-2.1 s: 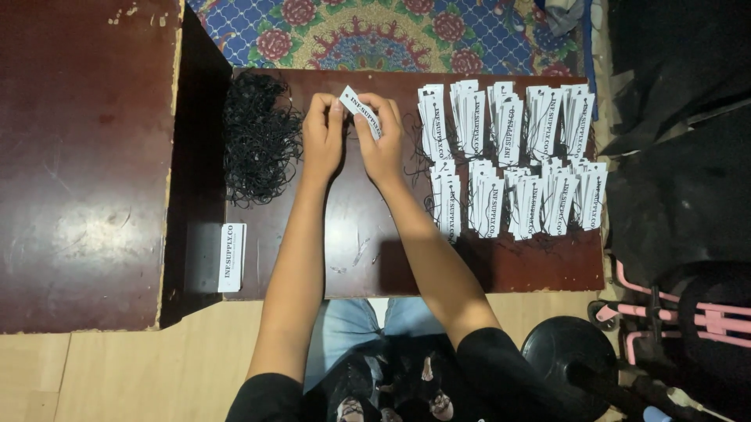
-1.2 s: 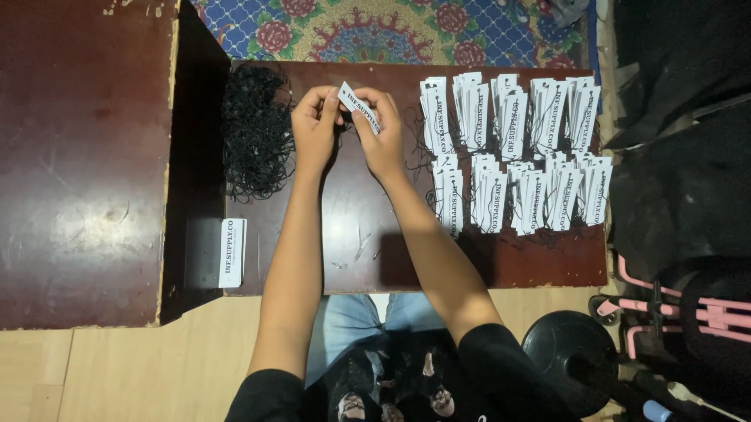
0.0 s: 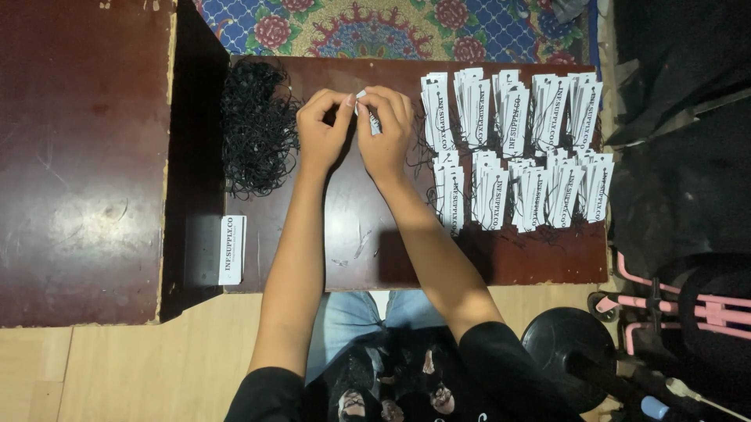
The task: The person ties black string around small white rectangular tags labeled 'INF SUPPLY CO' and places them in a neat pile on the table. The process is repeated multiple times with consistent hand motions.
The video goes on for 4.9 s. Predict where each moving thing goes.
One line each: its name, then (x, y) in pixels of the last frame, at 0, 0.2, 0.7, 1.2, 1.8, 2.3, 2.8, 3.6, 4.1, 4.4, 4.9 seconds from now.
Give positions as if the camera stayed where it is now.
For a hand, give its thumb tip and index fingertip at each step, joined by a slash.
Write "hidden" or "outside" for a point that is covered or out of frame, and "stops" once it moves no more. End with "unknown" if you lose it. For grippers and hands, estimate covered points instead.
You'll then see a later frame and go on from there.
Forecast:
white INF SUPPLY CO tag: (368, 113) (363, 112) (336, 102) (330, 94) (334, 84) (339, 92) (380, 85) (436, 109) (437, 117) stops
black string: (354, 101) (349, 96) (339, 123) (329, 122) (338, 117) (339, 115) (382, 98) (421, 127) hidden hidden hidden
left hand: (352, 94)/(356, 105) (339, 90)/(347, 97) (305, 83)/(313, 86) (297, 83)/(305, 78) (331, 85)/(332, 87) (337, 90)/(338, 93) (330, 89)/(346, 95) (263, 88)/(297, 92) (247, 94)/(287, 92) (256, 88)/(295, 91) (307, 82)/(331, 99)
right hand: (360, 102)/(360, 105) (359, 107)/(359, 116) (371, 133)/(371, 137) (350, 118)/(353, 116) (344, 113)/(354, 112) (345, 114)/(350, 113) (376, 104)/(384, 98) (434, 130)/(444, 117) (348, 133)/(327, 117) (350, 133)/(330, 117) (346, 118)/(343, 117)

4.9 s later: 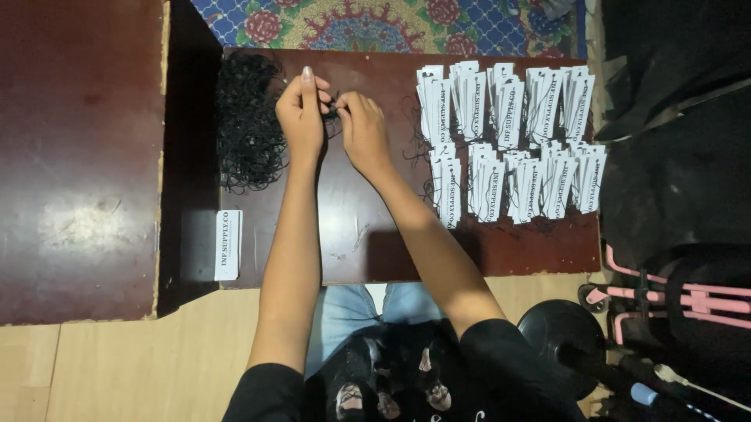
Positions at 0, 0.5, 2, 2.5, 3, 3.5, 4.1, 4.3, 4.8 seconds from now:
black string: (332, 110) (336, 108) (320, 115) (342, 104) (327, 106) (328, 109) (348, 110) (333, 105) (338, 105)
left hand: (306, 73)/(329, 91) (319, 77)/(337, 96) (263, 75)/(248, 63) (322, 80)/(324, 60) (305, 76)/(321, 94) (267, 78)/(280, 75) (337, 87)/(317, 115) (314, 76)/(309, 104) (274, 74)/(268, 66)
right hand: (343, 111)/(340, 110) (349, 113)/(339, 97) (334, 112)/(334, 109) (349, 107)/(347, 91) (338, 109)/(335, 103) (354, 102)/(355, 96) (359, 99)/(365, 95) (351, 102)/(359, 91) (370, 98)/(375, 87)

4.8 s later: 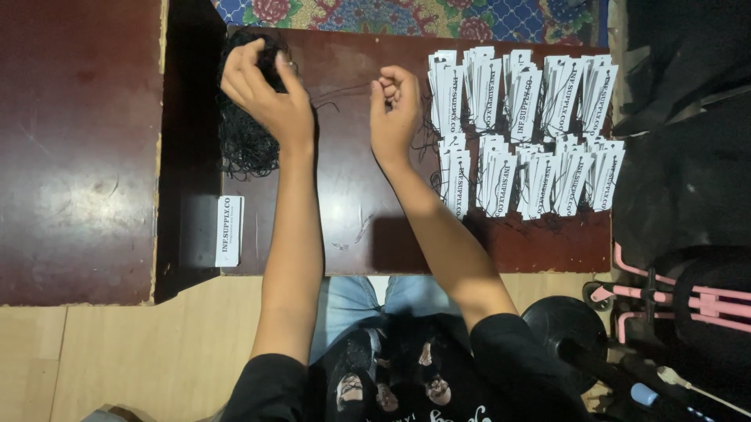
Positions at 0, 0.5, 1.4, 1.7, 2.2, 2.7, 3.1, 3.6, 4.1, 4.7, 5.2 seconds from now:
white INF SUPPLY CO tag: (229, 231) (229, 231) (229, 231) (229, 231) (226, 236) (218, 226) (333, 114) (371, 82) (344, 100) (372, 92) (371, 91)
black string: (343, 90) (351, 85) (349, 87) (350, 95) (350, 93) (349, 93) (344, 86) (336, 76) (328, 66) (351, 71) (355, 78)
left hand: (276, 56)/(270, 48) (341, 68)/(351, 66) (340, 70)/(348, 75) (338, 73)/(344, 77) (342, 74)/(346, 79) (341, 72)/(346, 76) (341, 77)/(348, 71) (341, 67)/(346, 72) (321, 59)/(330, 64) (347, 70)/(354, 68) (355, 77)/(364, 71)
right hand: (376, 84)/(382, 73) (354, 93)/(354, 85) (347, 107)/(343, 101) (309, 127)/(309, 124) (232, 232)/(233, 196) (225, 208)/(225, 194) (334, 97)/(332, 60) (388, 85)/(405, 94) (355, 112)/(344, 92) (364, 96)/(367, 74) (366, 95)/(364, 73)

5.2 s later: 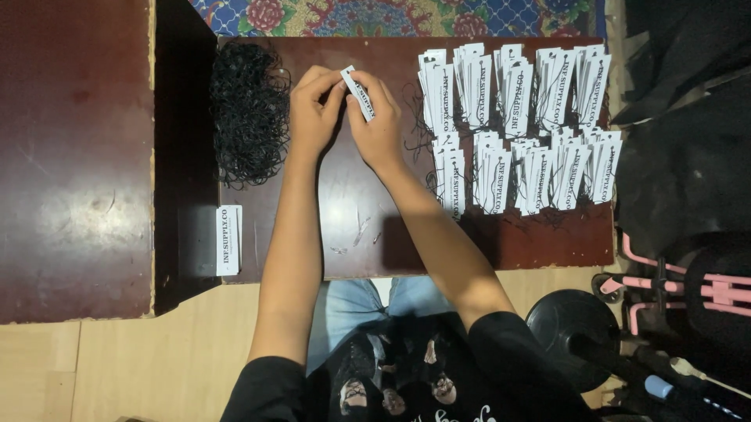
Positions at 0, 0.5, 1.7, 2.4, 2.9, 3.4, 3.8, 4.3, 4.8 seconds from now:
white INF SUPPLY CO tag: (359, 94) (361, 93) (362, 95) (360, 95) (353, 111) (303, 73) (321, 80) (331, 74) (329, 75)
black string: (343, 82) (345, 83) (345, 83) (349, 79) (348, 83) (306, 107) (318, 106) (325, 99) (322, 97)
left hand: (342, 80)/(352, 74) (344, 82)/(354, 76) (341, 81)/(353, 73) (344, 81)/(356, 84) (341, 81)/(349, 90) (269, 64)/(275, 56) (290, 62)/(296, 55) (306, 61)/(312, 56) (302, 61)/(309, 56)
right hand: (355, 97)/(351, 76) (357, 95)/(352, 76) (358, 91)/(355, 76) (357, 94)/(353, 76) (360, 94)/(355, 93) (327, 142)/(324, 141) (330, 109)/(332, 88) (344, 102)/(343, 80) (339, 100)/(340, 84)

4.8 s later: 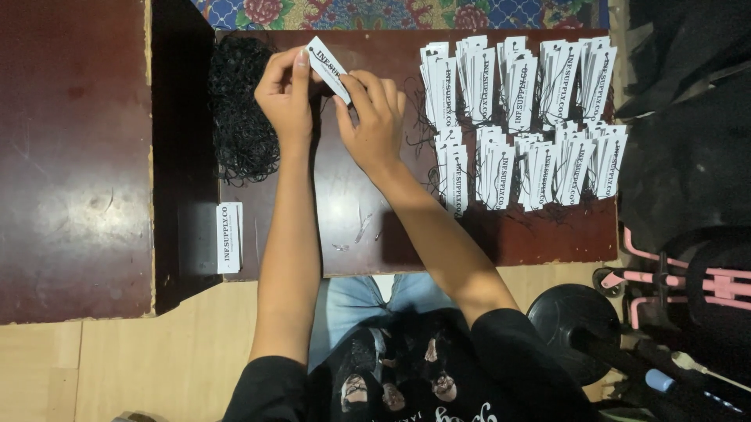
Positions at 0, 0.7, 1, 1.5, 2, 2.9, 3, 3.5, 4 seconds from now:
white INF SUPPLY CO tag: (330, 70) (343, 78) (344, 75) (504, 20) (506, 87) (512, 92) stops
black string: (323, 93) (326, 92) (328, 93) (503, 56) hidden hidden hidden hidden hidden
left hand: (302, 56)/(309, 51) (315, 60)/(323, 60) (299, 64)/(324, 58) (298, 57)/(325, 57) (271, 65)/(305, 59) (204, 85)/(254, 72) (204, 84)/(255, 72) (208, 79)/(256, 69) (258, 76)/(291, 94)
right hand: (340, 96)/(341, 79) (341, 97)/(335, 83) (349, 93)/(346, 78) (487, 55)/(501, 50) (469, 91)/(487, 90) (298, 103)/(289, 97) (299, 103)/(290, 99) (297, 102)/(295, 96) (305, 84)/(302, 87)

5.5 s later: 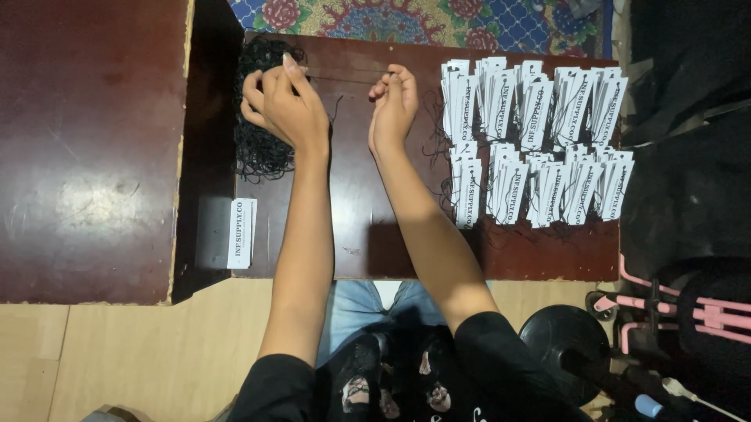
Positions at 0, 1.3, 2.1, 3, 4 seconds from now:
black string: (345, 77) (350, 85) (377, 85) (346, 77) (379, 120)
left hand: (290, 64)/(306, 71) (268, 68)/(280, 56) (293, 62)/(286, 46) (303, 61)/(311, 58) (331, 94)/(309, 94)
right hand: (394, 76)/(390, 69) (397, 84)/(387, 76) (402, 78)/(395, 64) (370, 87)/(360, 81) (303, 115)/(299, 101)

